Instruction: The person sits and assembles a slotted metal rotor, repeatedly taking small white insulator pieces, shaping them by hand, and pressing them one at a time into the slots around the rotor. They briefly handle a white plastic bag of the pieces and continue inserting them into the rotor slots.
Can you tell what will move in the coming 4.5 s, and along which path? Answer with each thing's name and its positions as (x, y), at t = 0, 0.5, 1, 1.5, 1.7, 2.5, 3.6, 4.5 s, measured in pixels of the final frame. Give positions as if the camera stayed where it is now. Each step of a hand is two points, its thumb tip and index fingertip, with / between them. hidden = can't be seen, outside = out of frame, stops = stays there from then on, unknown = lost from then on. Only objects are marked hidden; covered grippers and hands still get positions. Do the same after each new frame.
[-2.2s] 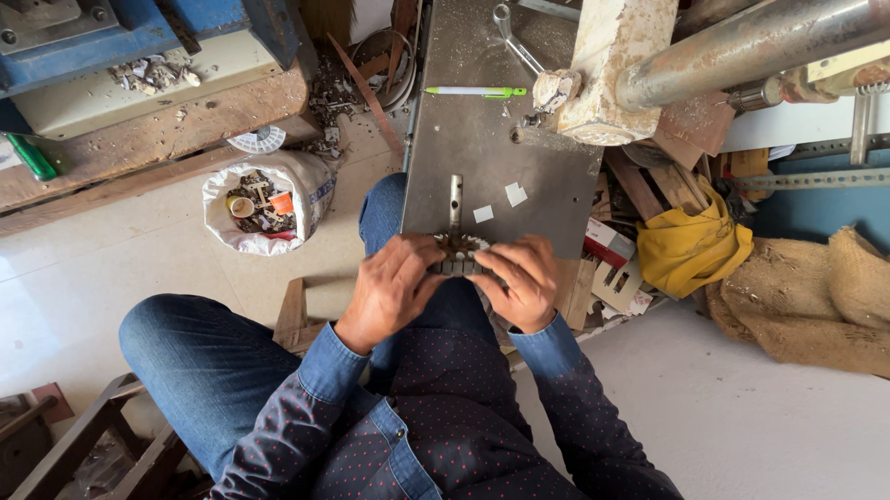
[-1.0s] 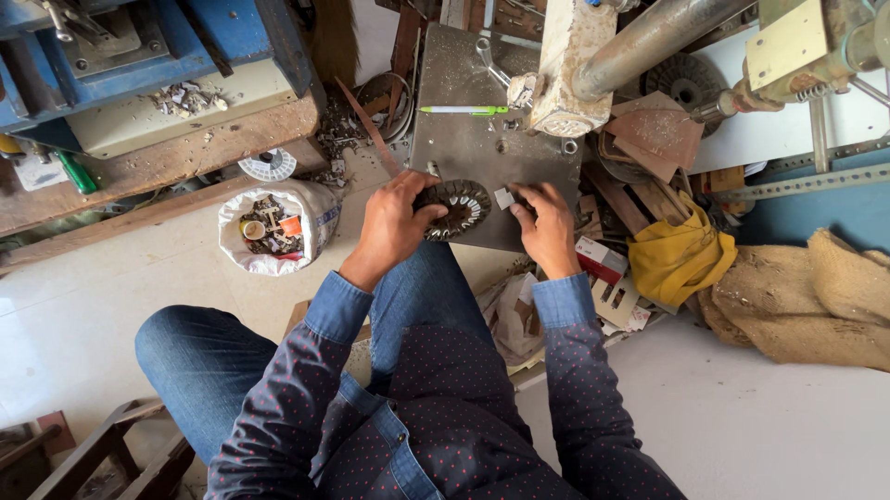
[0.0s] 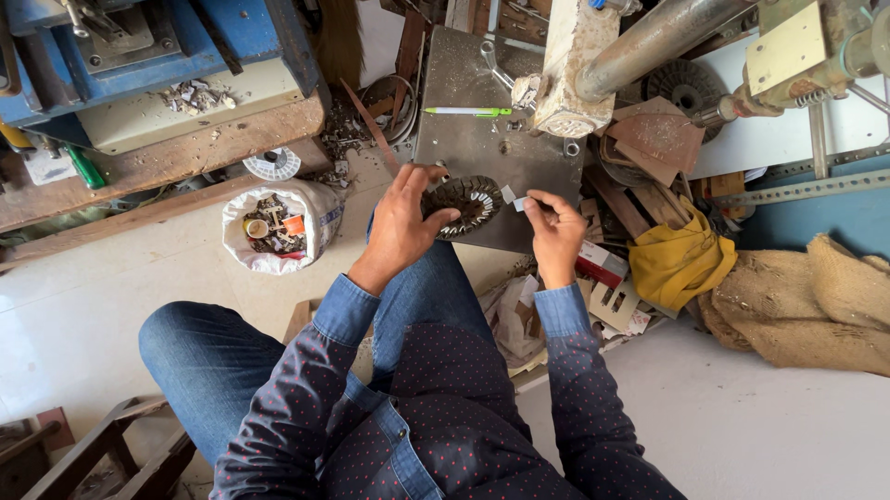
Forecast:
small white insulator piece: (520, 204) (485, 266) (433, 286) (428, 297) (432, 297) (427, 304) (430, 301) (446, 279)
left hand: (456, 215)/(441, 172) (458, 285)/(467, 269) (422, 302)/(427, 293) (423, 308)/(425, 308) (425, 312)/(425, 308) (422, 309)/(422, 309) (428, 308)/(426, 301) (438, 286)/(439, 281)
right hand: (523, 192)/(528, 183) (499, 262)/(499, 249) (444, 300)/(446, 289) (437, 304)/(444, 298) (443, 300)/(448, 295) (436, 310)/(439, 301) (439, 303)/(443, 296) (455, 290)/(453, 269)

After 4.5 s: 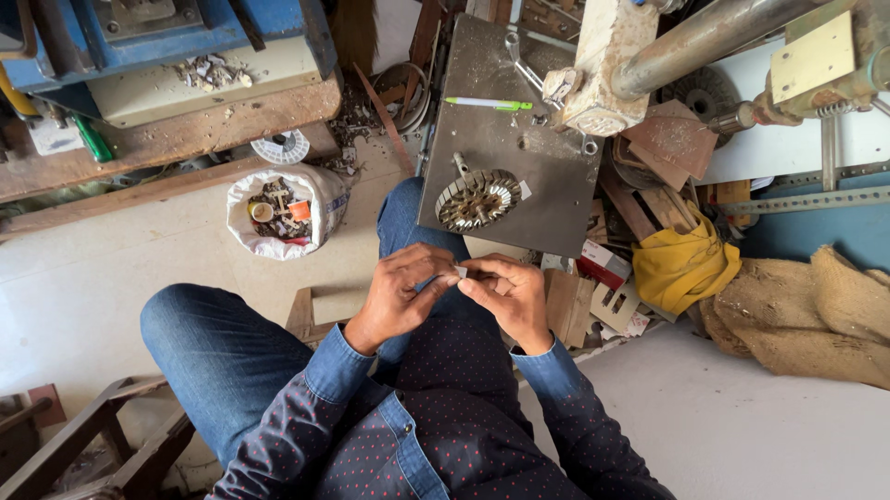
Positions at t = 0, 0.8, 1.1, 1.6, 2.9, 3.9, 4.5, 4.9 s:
small white insulator piece: (460, 272) (493, 198) (495, 200) (498, 206) (498, 210) (489, 213) hidden hidden
left hand: (450, 279)/(452, 274) (458, 204)/(455, 183) (464, 210)/(461, 188) (468, 215)/(468, 192) (467, 221)/(470, 198) (460, 224)/(464, 200) stops
right hand: (464, 283)/(463, 263) (491, 202)/(500, 194) (492, 201)/(503, 199) (496, 202)/(504, 204) (494, 212)/(501, 210) (487, 219)/(495, 214) (486, 221)/(496, 216) (484, 222)/(513, 220)

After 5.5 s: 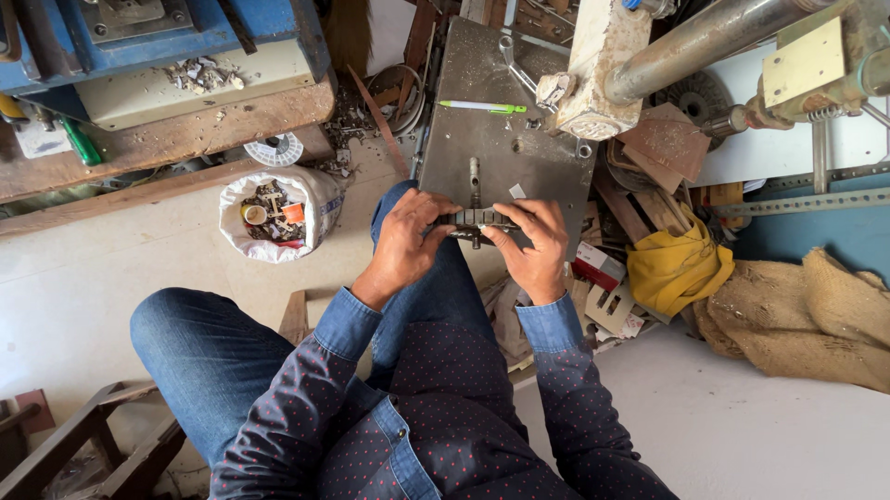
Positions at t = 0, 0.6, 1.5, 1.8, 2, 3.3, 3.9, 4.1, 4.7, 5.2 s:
slotted metal rotor with shaft: (476, 218) (476, 221) (472, 253) (474, 256) (475, 256) (473, 207) stops
left hand: (448, 231)/(455, 209) (463, 232)/(460, 206) (458, 274)/(456, 248) (457, 284)/(457, 256) (456, 285)/(456, 257) (471, 215)/(471, 182) (472, 207)/(462, 183) (478, 204)/(470, 181) (479, 210)/(472, 177) (464, 222)/(450, 176)
right hand: (484, 228)/(498, 204) (485, 231)/(499, 210) (482, 277)/(497, 258) (488, 285)/(497, 268) (485, 287)/(495, 270) (496, 196)/(495, 175) (501, 193)/(501, 171) (494, 200)/(501, 172) (497, 203)/(511, 173) (520, 197)/(517, 170)

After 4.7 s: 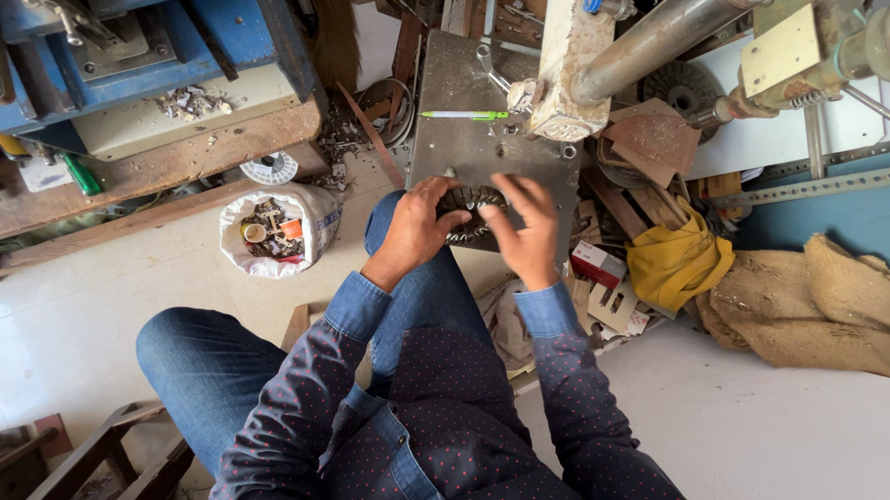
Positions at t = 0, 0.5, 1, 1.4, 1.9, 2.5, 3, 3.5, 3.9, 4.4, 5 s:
small white insulator piece: hidden (507, 194) (532, 203) (453, 286) (430, 288) (429, 294) (428, 301) (428, 304) (429, 302) (432, 300) (446, 282)
left hand: (468, 216)/(459, 184) (454, 229)/(438, 184) (422, 245)/(413, 224) (441, 295)/(437, 283) (421, 303)/(424, 295) (422, 309)/(422, 306) (420, 314)/(422, 311) (422, 314)/(421, 309) (425, 312)/(422, 305) (425, 306)/(423, 302) (439, 292)/(439, 284)
right hand: (485, 208)/(497, 178) (510, 201)/(505, 174) (533, 204)/(538, 195) (462, 288)/(461, 272) (435, 306)/(436, 296) (434, 307)/(437, 298) (433, 311)/(437, 302) (431, 311)/(434, 302) (433, 309)/(435, 300) (439, 306)/(438, 298) (454, 290)/(448, 276)

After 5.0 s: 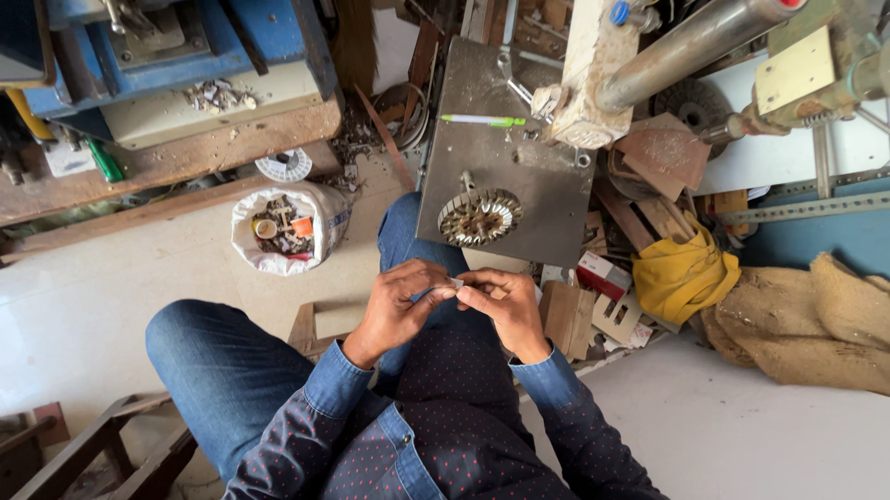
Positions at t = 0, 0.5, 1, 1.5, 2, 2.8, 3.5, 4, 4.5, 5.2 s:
slotted metal rotor with shaft: (480, 218) (479, 217) (485, 215) (488, 214) (487, 217) (486, 223) (494, 228) (493, 237) (492, 247) (490, 265)
small white insulator piece: (456, 283) (492, 222) (495, 215) (494, 217) hidden hidden hidden hidden hidden hidden
left hand: (450, 293)/(450, 285) (455, 218)/(456, 192) (468, 222)/(466, 202) (473, 225)/(473, 206) (471, 227)/(471, 205) (469, 231)/(471, 208) (477, 241)/(479, 217) (487, 250)/(479, 226) (483, 260)/(476, 238) (469, 298)/(474, 269)
right hand: (464, 292)/(459, 278) (490, 229)/(499, 218) (493, 216)/(504, 211) (494, 217)/(505, 217) (485, 226)/(495, 223) (494, 234)/(515, 200) (500, 237)/(517, 210) (500, 251)/(516, 229) (500, 260)/(518, 239) (502, 300)/(508, 283)

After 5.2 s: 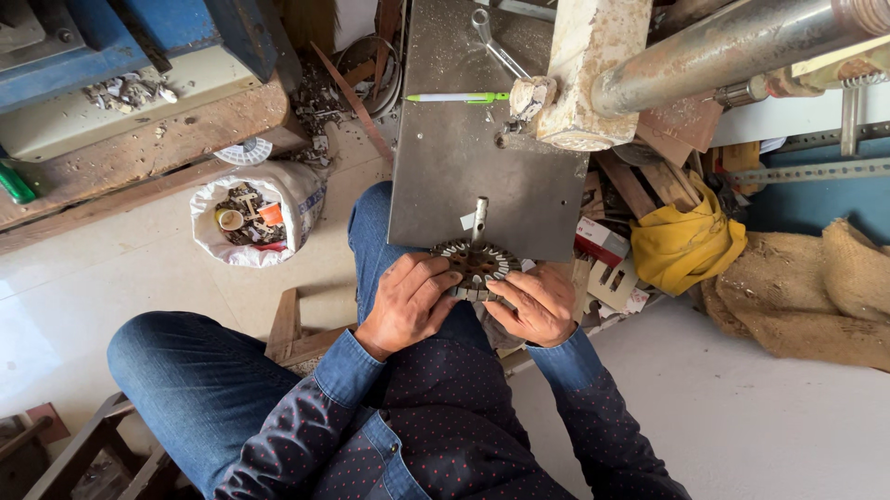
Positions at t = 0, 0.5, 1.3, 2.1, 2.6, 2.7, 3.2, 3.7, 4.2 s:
slotted metal rotor with shaft: (473, 269) (475, 265) (468, 211) (402, 219) (459, 199) (462, 198) (470, 195) (477, 194) (482, 192)
small white insulator piece: (469, 221) (469, 221) hidden (471, 211) (505, 214) (513, 214) (523, 213) (524, 208) (527, 205)
left hand: (453, 301)/(456, 274) (459, 292)/(458, 264) (470, 206)/(456, 180) (379, 224)/(365, 206) (448, 190)/(441, 169) (452, 188)/(444, 169) (458, 202)/(448, 166) (462, 202)/(446, 170) (459, 202)/(446, 180)
right hand: (490, 296)/(494, 282) (486, 284)/(497, 268) (497, 196)/(497, 173) (464, 219)/(474, 195) (495, 211)/(507, 197) (506, 211)/(515, 198) (524, 205)/(525, 195) (526, 204)/(530, 187) (531, 197)/(534, 184)

